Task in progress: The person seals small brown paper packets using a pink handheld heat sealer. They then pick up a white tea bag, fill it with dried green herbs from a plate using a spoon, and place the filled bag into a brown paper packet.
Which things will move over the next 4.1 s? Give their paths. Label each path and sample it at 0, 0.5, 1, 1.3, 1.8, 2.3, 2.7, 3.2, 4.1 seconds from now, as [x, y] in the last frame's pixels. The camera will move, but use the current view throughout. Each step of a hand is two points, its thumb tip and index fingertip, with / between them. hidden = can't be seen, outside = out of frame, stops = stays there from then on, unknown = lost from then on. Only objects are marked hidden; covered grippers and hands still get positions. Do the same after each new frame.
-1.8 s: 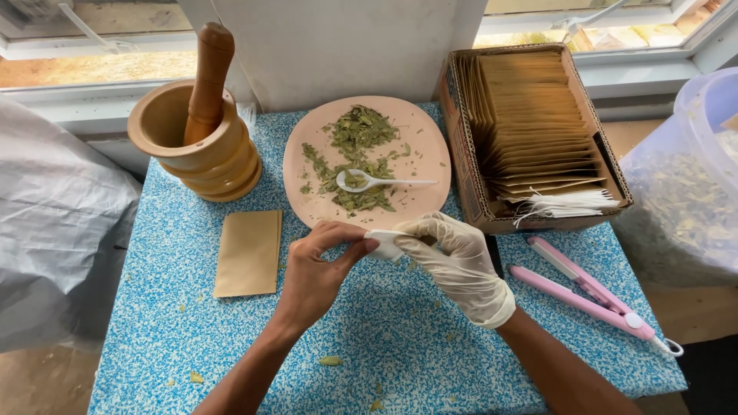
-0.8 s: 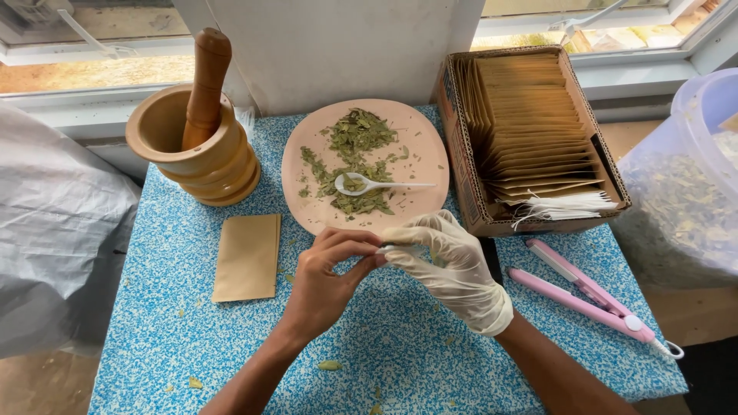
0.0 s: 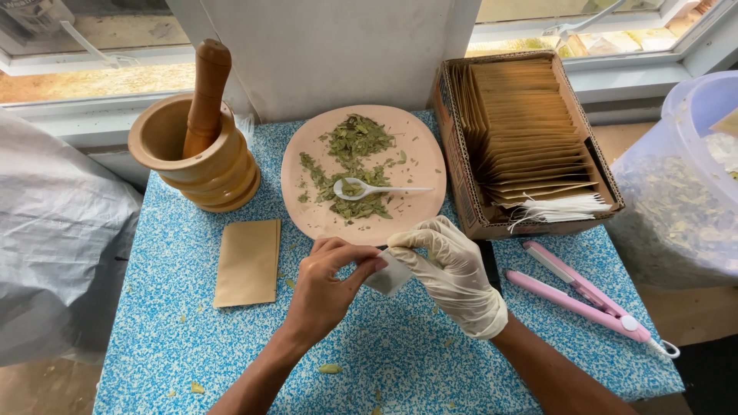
white tea bag: [390, 272] [379, 254] [389, 248] [395, 252] [397, 251] [391, 246] [396, 257] stops
pink handheld heat sealer: [580, 296] [580, 296] [580, 296] [557, 292] [514, 298] [401, 260] [409, 258] [427, 254] [432, 260]
right hand: [393, 245]/[394, 242] [387, 258]/[388, 238] [526, 289]/[577, 243] [543, 307]/[568, 258] [511, 308]/[528, 250] [409, 265]/[418, 211] [402, 276]/[419, 224] [407, 272]/[420, 232] [406, 274]/[417, 236]

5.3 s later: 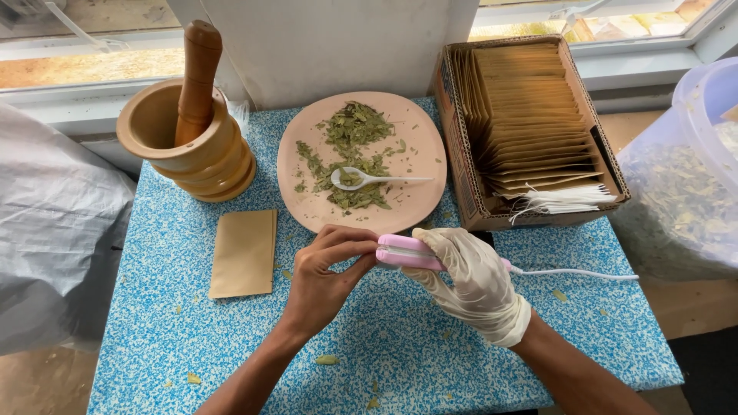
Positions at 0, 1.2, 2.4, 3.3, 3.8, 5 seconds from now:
white tea bag: [398, 254] [388, 257] [390, 260] stops

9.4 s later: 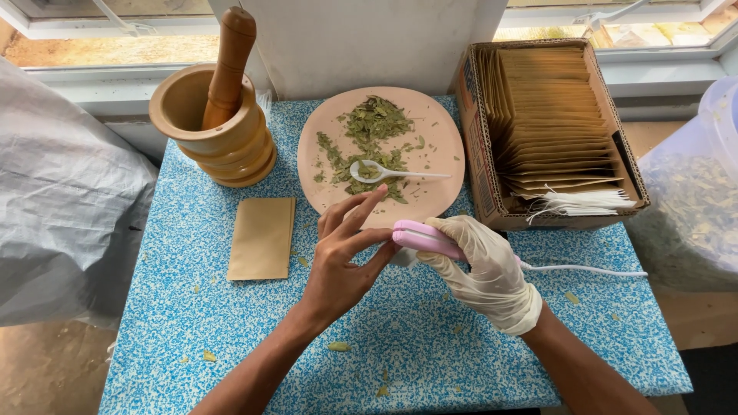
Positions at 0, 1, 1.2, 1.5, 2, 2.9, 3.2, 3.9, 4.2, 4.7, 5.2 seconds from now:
white tea bag: [404, 256] [403, 256] [403, 256] [403, 256] [402, 256] [402, 256] [403, 256] [409, 245] [411, 243] [406, 251] [404, 253]
right hand: [422, 251]/[433, 224] [422, 251]/[432, 225] [420, 251]/[432, 225] [420, 251]/[432, 224] [419, 250]/[431, 223] [421, 250]/[431, 225] [422, 252]/[432, 226] [429, 243]/[442, 218] [432, 239]/[445, 214] [423, 249]/[436, 225] [421, 249]/[433, 225]

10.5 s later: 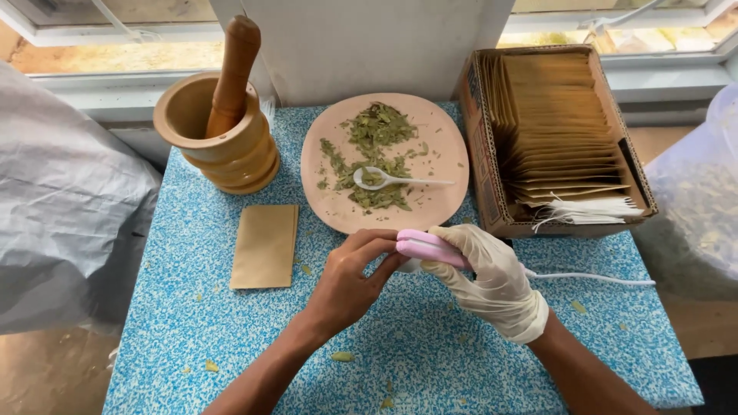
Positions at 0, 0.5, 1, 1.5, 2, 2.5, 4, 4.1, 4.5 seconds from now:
white tea bag: [409, 263] [409, 263] [409, 263] [412, 245] [401, 239] [404, 240] [394, 248] stops
pink handheld heat sealer: [451, 252] [452, 252] [452, 253] [472, 257] [596, 300] [616, 311] stops
left hand: [402, 256]/[406, 248] [403, 256]/[407, 248] [402, 256]/[407, 246] [400, 254]/[401, 242] [389, 247]/[389, 230] [390, 249]/[392, 232] [388, 250]/[386, 224] [388, 250]/[387, 224] [393, 268]/[402, 254]
right hand: [424, 261]/[434, 233] [425, 258]/[434, 234] [425, 258]/[433, 234] [427, 273]/[449, 212] [565, 309]/[571, 260] [567, 325]/[572, 253] [405, 249]/[404, 247] stops

